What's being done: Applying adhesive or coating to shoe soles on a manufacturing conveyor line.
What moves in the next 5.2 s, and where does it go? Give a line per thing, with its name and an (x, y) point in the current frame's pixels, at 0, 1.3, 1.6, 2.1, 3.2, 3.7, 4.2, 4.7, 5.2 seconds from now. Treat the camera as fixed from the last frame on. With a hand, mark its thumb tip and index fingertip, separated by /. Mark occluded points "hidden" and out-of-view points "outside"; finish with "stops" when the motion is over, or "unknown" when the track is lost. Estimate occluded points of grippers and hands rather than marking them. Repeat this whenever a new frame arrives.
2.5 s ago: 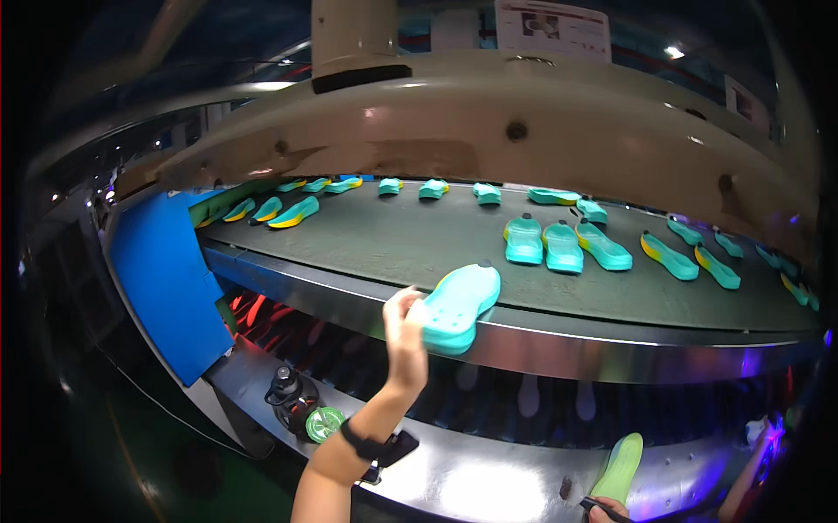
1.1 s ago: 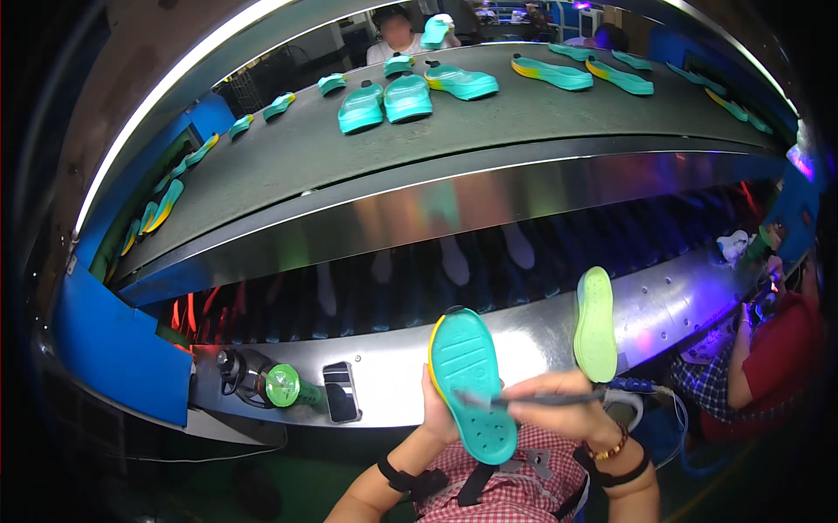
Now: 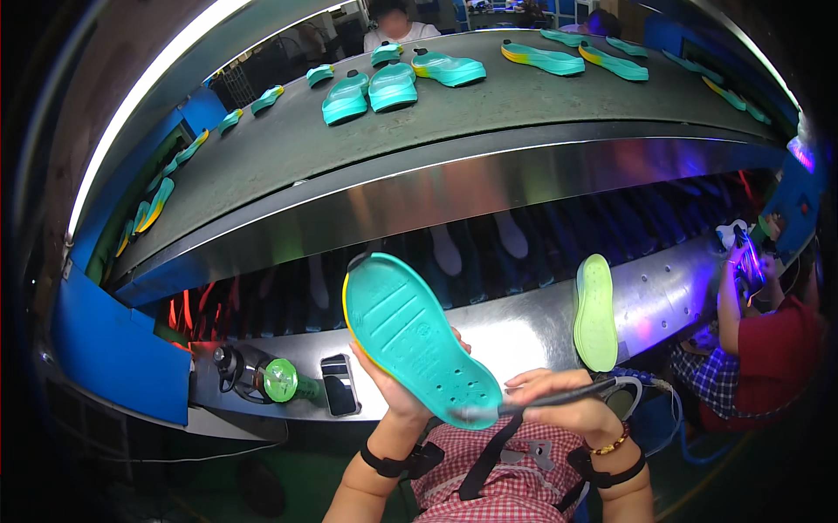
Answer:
teal and yellow shoe sole: (416, 340) (487, 377) (466, 373) (469, 364) (493, 301) (536, 314) (543, 371) (533, 342) (310, 241)
black-handled glue brush with tube: (543, 399) (560, 394) (552, 385) (534, 399) (565, 405) (573, 404) (597, 406) (597, 333) (623, 338)
left hand: (353, 344)/(439, 313) (434, 368)/(466, 370) (412, 336)/(478, 324) (397, 337)/(471, 315) (439, 338)/(492, 315) (473, 329)/(517, 321) (514, 359)/(530, 362) (497, 350)/(529, 352) (259, 290)/(316, 258)
right hand: (524, 418)/(515, 401) (561, 409)/(548, 396) (541, 399)/(537, 380) (523, 415)/(517, 398) (550, 415)/(540, 397) (563, 427)/(548, 415) (592, 404)/(567, 404) (592, 338)/(584, 326) (630, 342)/(609, 339)

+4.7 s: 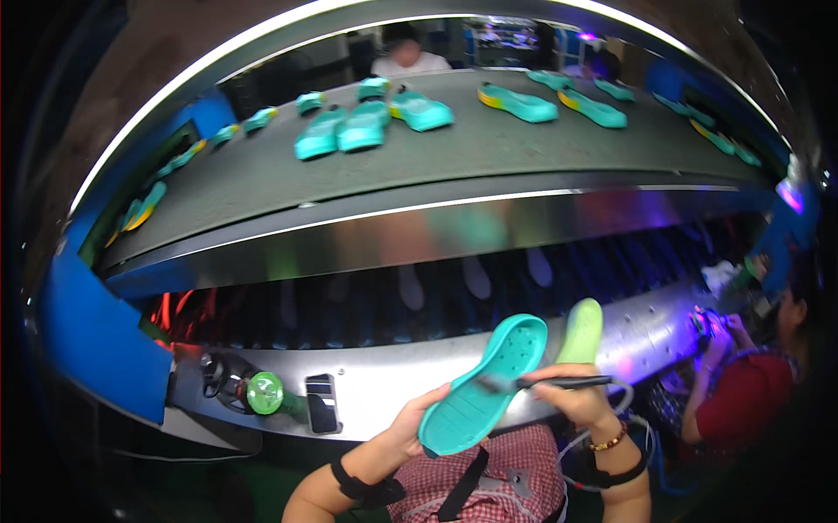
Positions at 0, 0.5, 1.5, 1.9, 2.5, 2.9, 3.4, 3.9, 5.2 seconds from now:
teal and yellow shoe sole: (484, 384) (285, 276) (176, 194) stops
teal and yellow shoe sole: (321, 133) (321, 133) (350, 147) (460, 139) (376, 210) (432, 361) (482, 407) (451, 384) (437, 328)
teal and yellow shoe sole: (363, 124) (363, 124) (363, 124) (528, 130) (506, 117) stops
black-handled glue brush with tube: (547, 382) (578, 386) hidden hidden (584, 380) (583, 369) (519, 367) (510, 410) (537, 394)
left hand: (448, 389)/(482, 393) (232, 314)/(283, 291) (364, 133)/(349, 126) (468, 131)/(451, 127) (347, 220)/(342, 202) (418, 381)/(438, 356) (431, 374)/(490, 370) (404, 356)/(457, 346) (391, 357)/(456, 323)
right hand: (542, 387)/(535, 374) (585, 391)/(564, 386) (566, 381)/(554, 379) (571, 384)/(558, 383) (575, 383)/(570, 376) (579, 373)/(580, 361) (509, 373)/(507, 364) (498, 416)/(491, 404) (529, 404)/(521, 391)

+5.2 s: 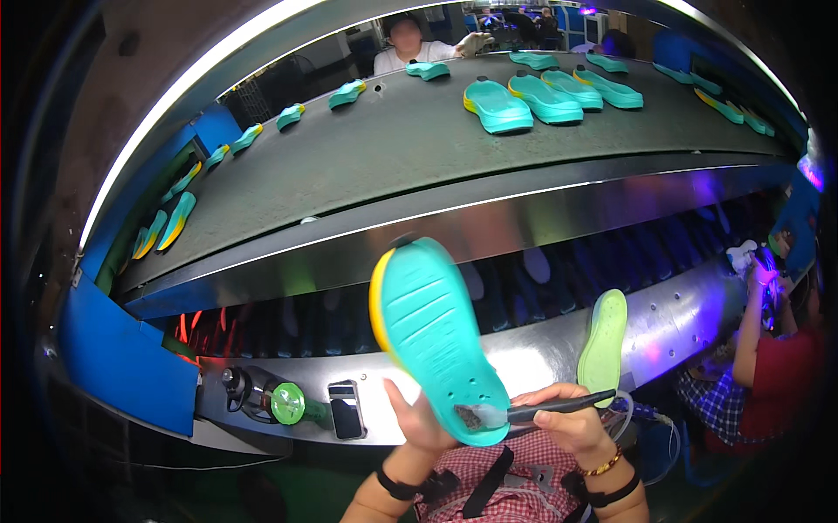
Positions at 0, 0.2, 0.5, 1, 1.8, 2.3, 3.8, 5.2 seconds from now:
teal and yellow shoe sole: (436, 340) (471, 343) (521, 379) (499, 411) (465, 391) (450, 380) (540, 397) (219, 206)
black-handled glue brush with tube: (541, 409) (530, 438) (544, 458) (560, 448) (531, 471) (543, 450) (577, 454) (604, 370)
left hand: (383, 374)/(452, 335) (425, 385)/(475, 362) (462, 390)/(500, 390) (464, 400)/(491, 407) (416, 373)/(480, 360) (385, 370)/(459, 343) (508, 391)/(531, 387) (188, 288)/(218, 239)
right hand: (532, 420)/(524, 406) (520, 449)/(511, 432) (533, 470)/(519, 459) (558, 457)/(538, 450) (521, 465)/(515, 454) (537, 461)/(526, 446) (566, 462)/(544, 456) (608, 372)/(596, 363)

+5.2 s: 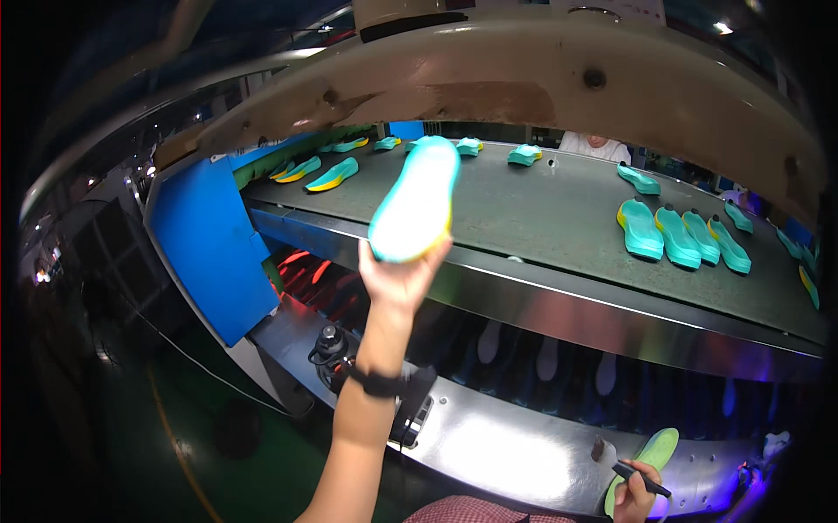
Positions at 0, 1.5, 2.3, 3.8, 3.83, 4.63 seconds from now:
teal and yellow shoe sole: (416, 199) (355, 182) stops
black-handled glue brush with tube: (631, 473) (633, 502) (638, 503) (640, 506) (639, 506) (649, 499)
green lidded drink cup: hidden (525, 486) (548, 515) (385, 401) stops
left hand: (364, 247)/(412, 225) (500, 514)/(512, 473) outside/(543, 511) (399, 408)/(366, 391) (396, 405)/(363, 389) (583, 357)/(591, 328)
right hand: (634, 476)/(628, 465) (641, 502)/(640, 495) (649, 506)/(646, 497) (650, 508)/(649, 500) (650, 508)/(649, 500) (656, 502)/(655, 494)

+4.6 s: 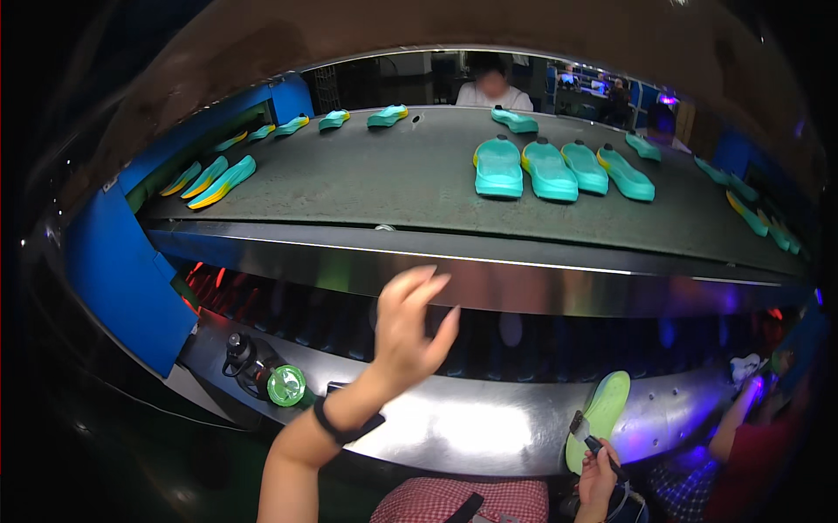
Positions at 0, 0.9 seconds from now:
teal and yellow shoe sole: (498, 167) (483, 241)
black-handled glue brush with tube: (597, 447) (617, 444)
left hand: (446, 313)/(438, 281) (459, 264)/(436, 252)

